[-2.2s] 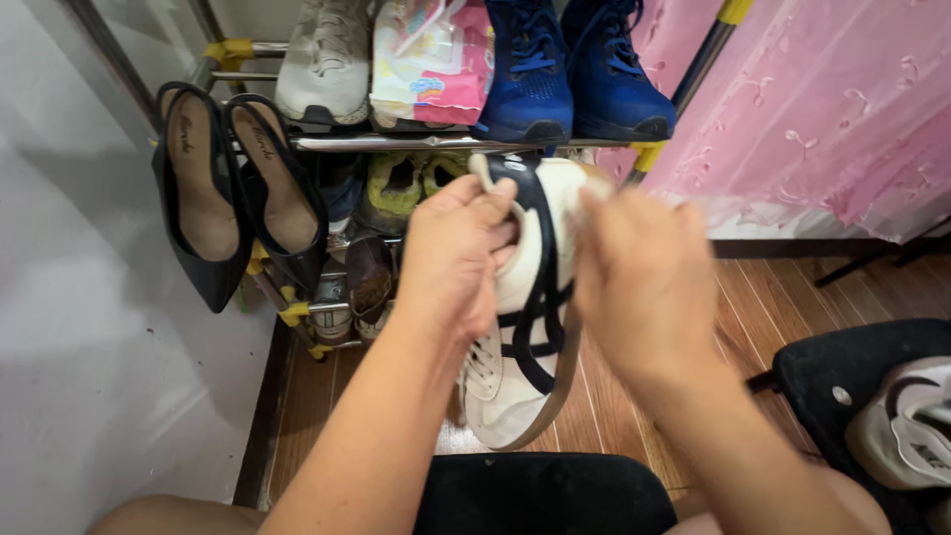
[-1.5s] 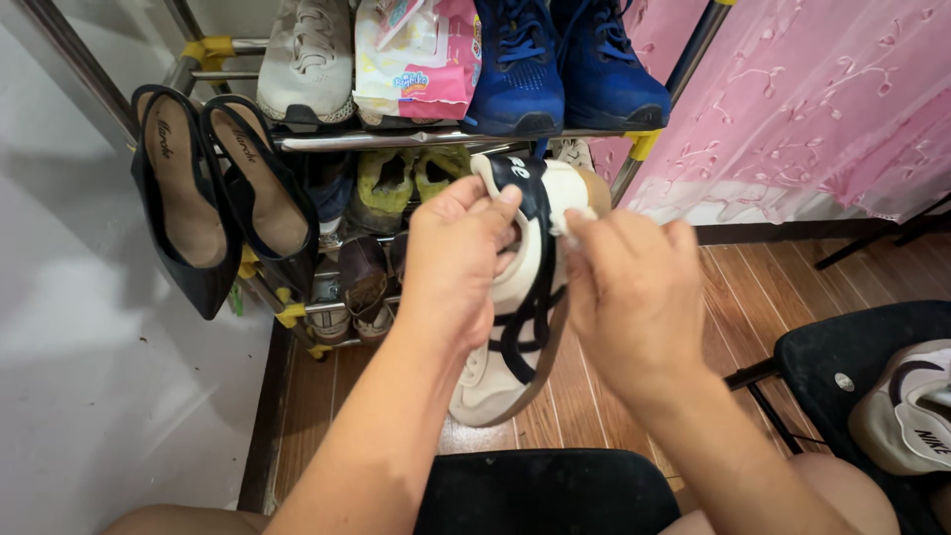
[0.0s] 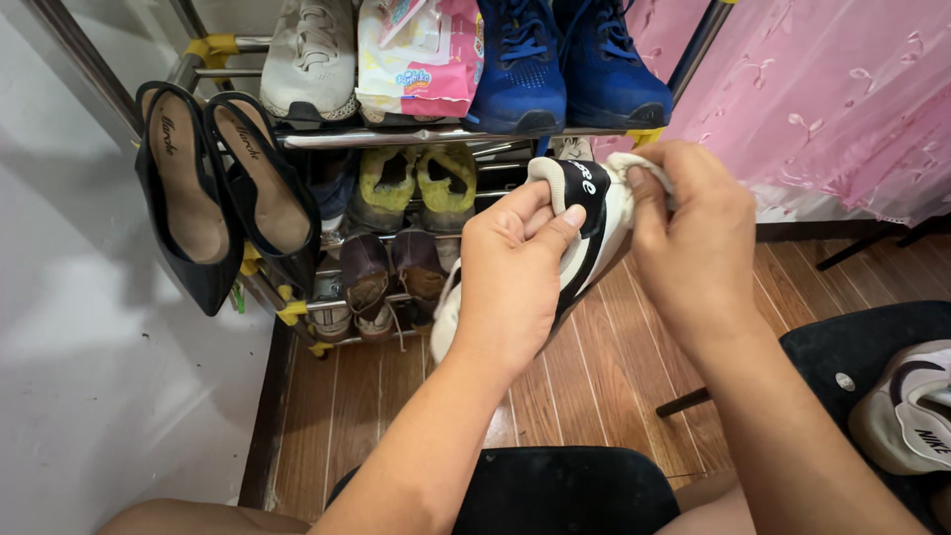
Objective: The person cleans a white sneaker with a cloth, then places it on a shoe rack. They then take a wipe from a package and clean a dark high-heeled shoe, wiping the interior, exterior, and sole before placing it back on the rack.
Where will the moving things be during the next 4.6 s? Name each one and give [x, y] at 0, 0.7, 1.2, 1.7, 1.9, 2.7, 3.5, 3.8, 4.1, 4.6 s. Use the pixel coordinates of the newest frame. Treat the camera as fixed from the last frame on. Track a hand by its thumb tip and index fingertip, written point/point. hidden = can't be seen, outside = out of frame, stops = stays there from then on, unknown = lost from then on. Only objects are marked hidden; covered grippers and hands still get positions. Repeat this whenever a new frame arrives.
white sneaker with black stripes: [572, 253] [573, 291] [576, 297] [581, 264] [564, 251] [516, 223] [551, 292] [531, 261] stops
crumpled off-white cloth: [636, 171] [562, 169] [560, 176] [585, 150] [675, 156] [554, 259] [609, 199] [732, 199] [681, 229] [666, 229]
left hand: [580, 214]/[587, 182] [584, 214]/[598, 211] [581, 222]/[598, 200] [588, 208]/[599, 179] [560, 179]/[568, 159] [477, 179]/[460, 178] [544, 298]/[510, 239] [518, 266]/[469, 216] [528, 264]/[475, 226] [532, 250]/[472, 223]
right hand: [635, 166]/[638, 154] [575, 185]/[575, 173] [579, 200]/[576, 176] [598, 167]/[597, 144] [678, 150]/[675, 142] [524, 284]/[554, 228] [598, 201]/[596, 179] [735, 199]/[729, 179] [686, 249]/[681, 221] [682, 245]/[668, 217]

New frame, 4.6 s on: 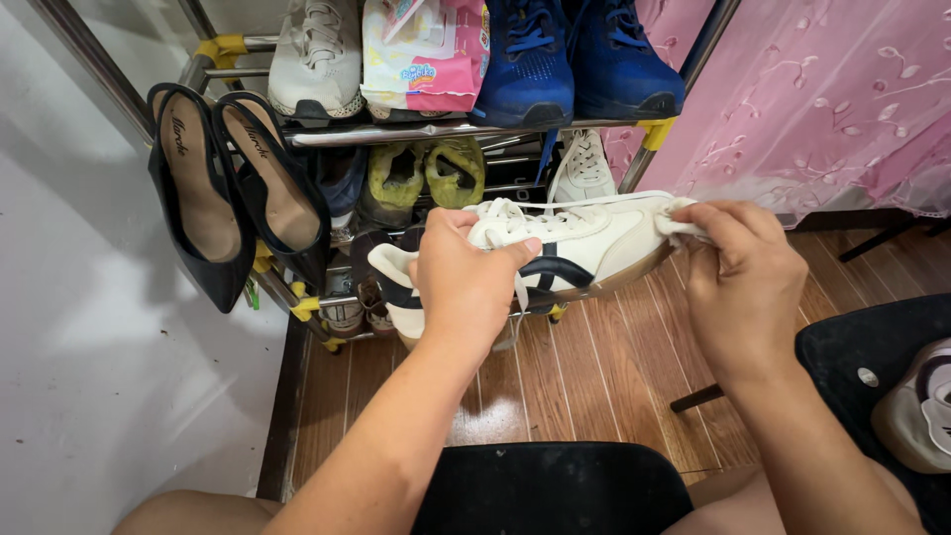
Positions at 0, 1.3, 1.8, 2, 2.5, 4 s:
white sneaker with black stripes: [542, 256] [553, 237] [569, 246] [553, 251] [541, 253] [679, 253]
crumpled off-white cloth: [676, 220] [590, 224] [591, 226] [663, 225] [656, 221] hidden
left hand: [537, 244]/[476, 218] [562, 243]/[517, 206] [575, 253]/[548, 211] [545, 250]/[515, 207] [539, 249]/[503, 205] [514, 176]/[504, 194]
right hand: [693, 236]/[678, 207] [620, 255]/[593, 227] [618, 249]/[597, 223] [679, 246]/[656, 218] [673, 240]/[652, 217] [763, 289]/[731, 282]

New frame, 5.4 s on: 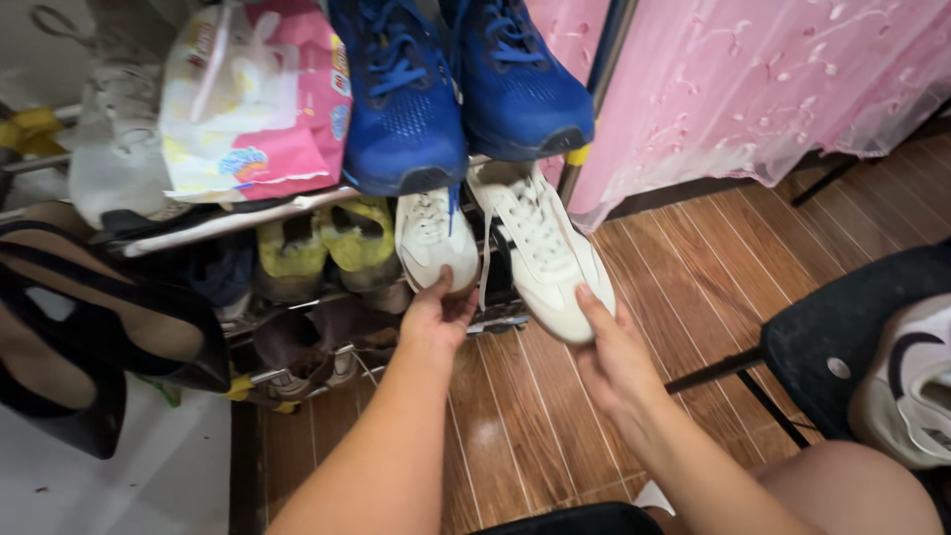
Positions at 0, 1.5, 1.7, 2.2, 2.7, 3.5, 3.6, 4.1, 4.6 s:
white sneaker with black stripes: [542, 250] [508, 202] [472, 212] stops
white sneaker with black stripes: [435, 235] [446, 226] [439, 222] [389, 236] stops
crumpled off-white cloth: hidden [542, 258] [538, 259] [451, 295] hidden hidden hidden hidden hidden
clean white wet wipe: hidden hidden hidden hidden hidden hidden hidden [215, 57] outside
left hand: [446, 266]/[446, 270] [468, 255]/[466, 255] [467, 255]/[466, 252] [440, 271]/[456, 272] [236, 193]/[285, 235] [266, 225]/[221, 166] [264, 222]/[227, 167] [281, 206]/[227, 158] [292, 200]/[233, 149]
right hand: [585, 291]/[582, 273] [538, 240]/[532, 242] [535, 247]/[540, 241] [444, 308]/[436, 289] [261, 92]/[242, 68] [153, 33]/[135, 22] [141, 34]/[132, 41] outside/[237, 6] outside

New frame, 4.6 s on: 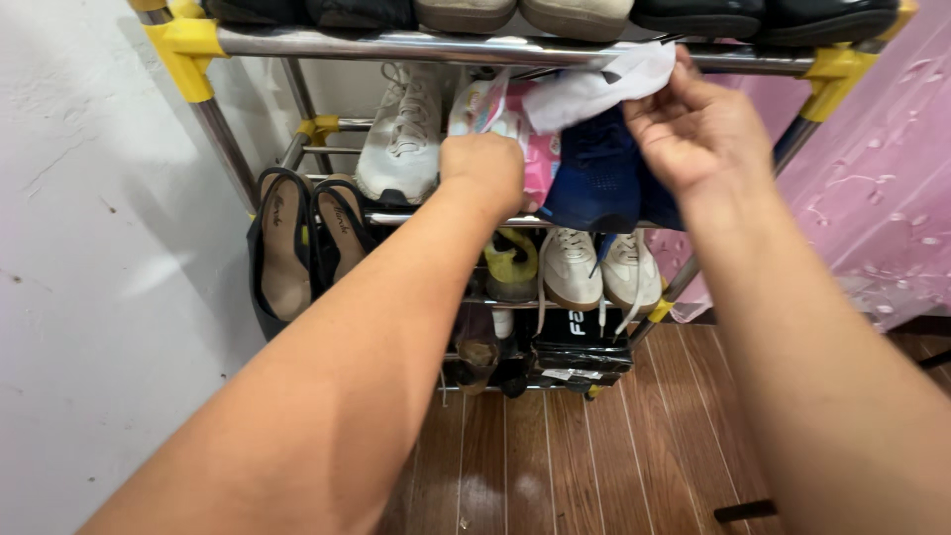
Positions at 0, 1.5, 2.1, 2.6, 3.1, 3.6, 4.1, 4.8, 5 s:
crumpled off-white cloth: hidden [652, 376] [678, 406] [679, 373] [726, 398] [730, 340] [651, 329] [591, 158] [575, 166]
clean white wet wipe: [597, 86] [691, 312] [721, 322] [624, 243] [568, 301] [577, 301] [559, 315] [561, 294] [574, 287]
left hand: [532, 212]/[502, 169] [657, 276]/[660, 273] [659, 267]/[674, 272] [601, 250]/[633, 263] [535, 261]/[560, 270] [570, 318]/[580, 289] [555, 288]/[556, 310] [558, 266]/[566, 266] [590, 259]/[592, 259]
right hand: [678, 65]/[670, 52] [730, 265]/[705, 251] [796, 272]/[798, 259] [635, 342]/[619, 322] [692, 304]/[678, 307] [731, 294]/[737, 285] [660, 288]/[676, 277] [632, 161]/[646, 125] [572, 267]/[564, 266]

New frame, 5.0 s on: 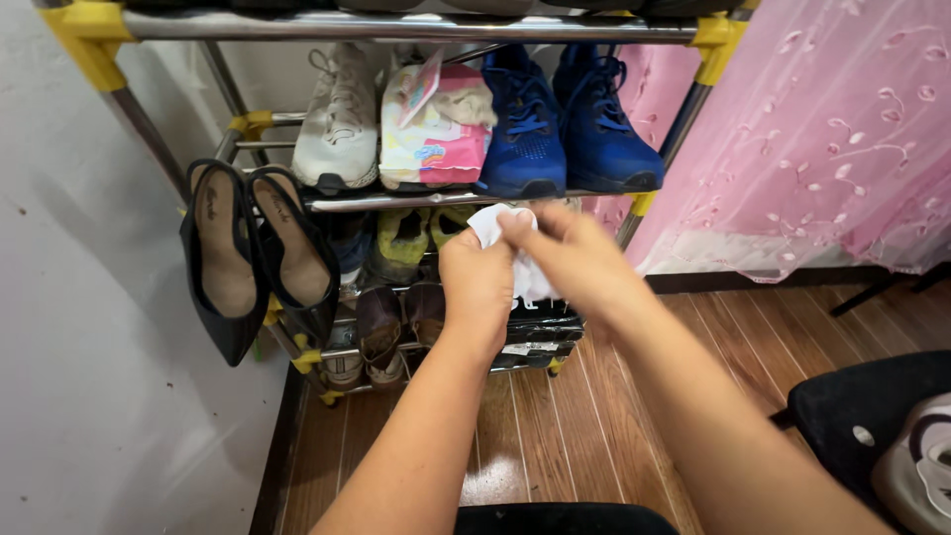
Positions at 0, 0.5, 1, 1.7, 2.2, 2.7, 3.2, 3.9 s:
clean white wet wipe: [513, 245] [551, 283] [560, 314] [537, 333] [521, 298] [530, 290] [554, 258] [651, 291]
dark purple high-heeled shoe: [425, 312] [425, 312] [425, 312] [425, 312] [425, 312] [439, 301] [466, 307] [582, 216]
left hand: [526, 217]/[529, 218] [548, 278]/[551, 275] [538, 296]/[545, 292] [522, 333]/[515, 325] [450, 306]/[452, 321] [420, 286]/[432, 291] [439, 239]/[454, 241] [511, 70]/[541, 90]
right hand: [507, 223]/[503, 226] [590, 228]/[590, 235] [601, 265]/[592, 265] [546, 290]/[538, 294] [552, 261]/[532, 261] [562, 253]/[534, 256] [590, 233]/[569, 224] [594, 257]/[614, 201]

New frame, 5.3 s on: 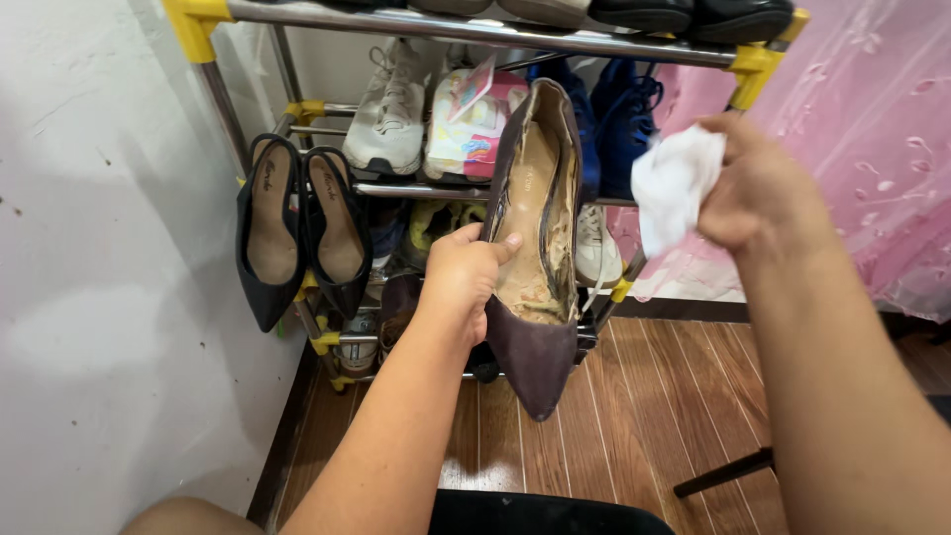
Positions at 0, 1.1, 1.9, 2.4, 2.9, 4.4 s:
crumpled off-white cloth: hidden [590, 66] [610, 135] [625, 187] [640, 181] [626, 166]
clean white wet wipe: [675, 186] [613, 116] stops
dark purple high-heeled shoe: [535, 253] [502, 213] [595, 263] [618, 266] [638, 268] [594, 266]
left hand: [519, 236]/[521, 227] [480, 187]/[490, 188] [574, 207]/[578, 193] [579, 209]/[581, 195] [600, 211]/[604, 199] [567, 214]/[573, 212]
right hand: [704, 119]/[678, 130] [625, 64]/[613, 68] [657, 151]/[647, 149] [636, 214]/[622, 214] [648, 200]/[633, 194] [656, 211]/[632, 181]

